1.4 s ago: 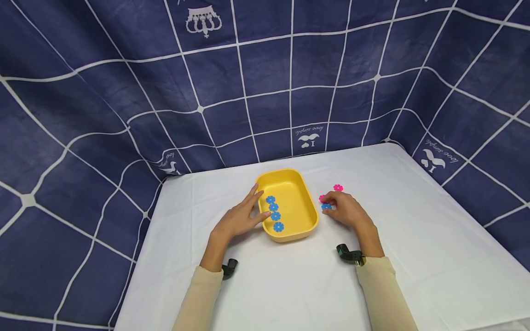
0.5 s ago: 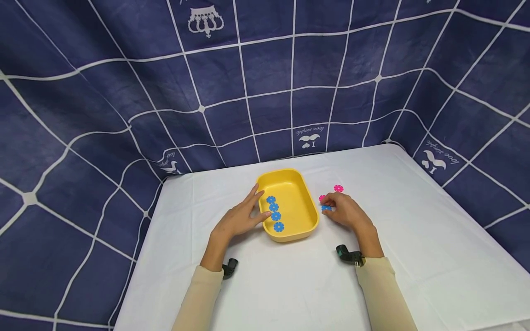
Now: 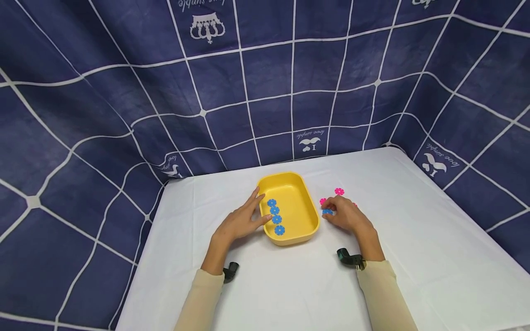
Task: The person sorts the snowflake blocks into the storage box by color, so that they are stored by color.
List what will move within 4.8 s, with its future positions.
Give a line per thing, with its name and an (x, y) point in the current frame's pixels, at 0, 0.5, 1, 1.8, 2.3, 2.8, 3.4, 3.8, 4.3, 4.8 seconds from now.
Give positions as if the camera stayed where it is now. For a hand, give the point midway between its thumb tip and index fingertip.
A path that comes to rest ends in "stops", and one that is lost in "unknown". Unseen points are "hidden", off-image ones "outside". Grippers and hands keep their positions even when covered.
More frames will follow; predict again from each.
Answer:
blue snowflake block: (327, 211) (327, 213) (327, 211) (329, 204) (329, 196) (329, 191) (327, 186) (327, 186) (321, 186) (307, 188)
right hand: (322, 215) (322, 216) (322, 213) (324, 206) (325, 199) (324, 193) (323, 188) (324, 187) (317, 187) (303, 189)

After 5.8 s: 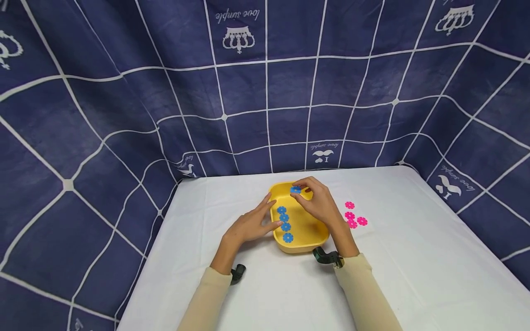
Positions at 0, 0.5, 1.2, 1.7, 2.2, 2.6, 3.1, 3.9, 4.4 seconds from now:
blue snowflake block: (296, 190) (289, 184) (282, 188) (279, 194) (280, 199) stops
right hand: (290, 191) (284, 185) (276, 188) (273, 196) (273, 202) (273, 203) (274, 203) (274, 197) (275, 190)

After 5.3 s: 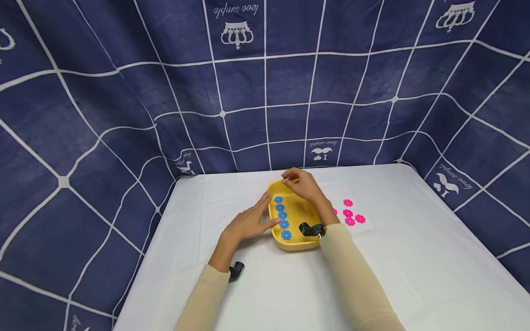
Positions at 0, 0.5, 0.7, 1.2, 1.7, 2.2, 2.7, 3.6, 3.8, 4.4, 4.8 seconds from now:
right hand: (280, 179) (304, 178) (313, 178) (332, 182) (340, 185) (342, 191) (344, 197) (348, 204) (346, 205) (347, 204) (350, 199)

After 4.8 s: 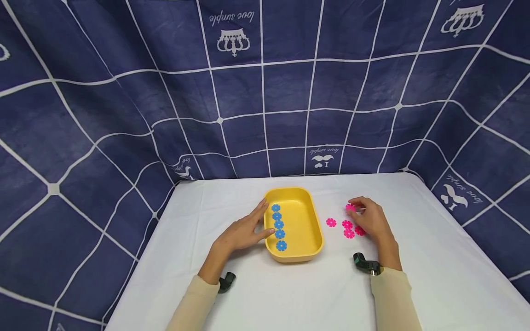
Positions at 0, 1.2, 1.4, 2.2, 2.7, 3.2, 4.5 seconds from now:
pink snowflake block: (350, 208) (349, 197) (343, 196) (313, 193) (298, 188) (283, 187) (285, 200)
right hand: (350, 209) (348, 198) (342, 197) (312, 194) (296, 190) (280, 189) (280, 203)

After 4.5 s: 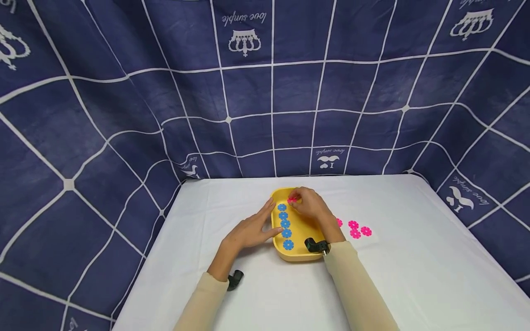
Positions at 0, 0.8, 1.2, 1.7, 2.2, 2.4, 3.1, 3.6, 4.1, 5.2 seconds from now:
right hand: (287, 203) (287, 208) (288, 208) (286, 207) (285, 201) (285, 199) (286, 184) (300, 185) (327, 189) (343, 206)

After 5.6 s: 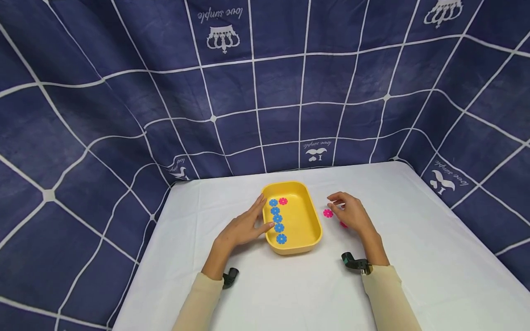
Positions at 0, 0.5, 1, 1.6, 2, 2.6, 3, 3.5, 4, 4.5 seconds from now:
pink snowflake block: (328, 213) (328, 213) (328, 213) (328, 213) (329, 211) (329, 208) (328, 203) (330, 196) (329, 193) (318, 193)
right hand: (328, 203) (326, 210) (324, 213) (324, 214) (324, 213) (325, 209) (325, 204) (326, 197) (325, 195) (314, 196)

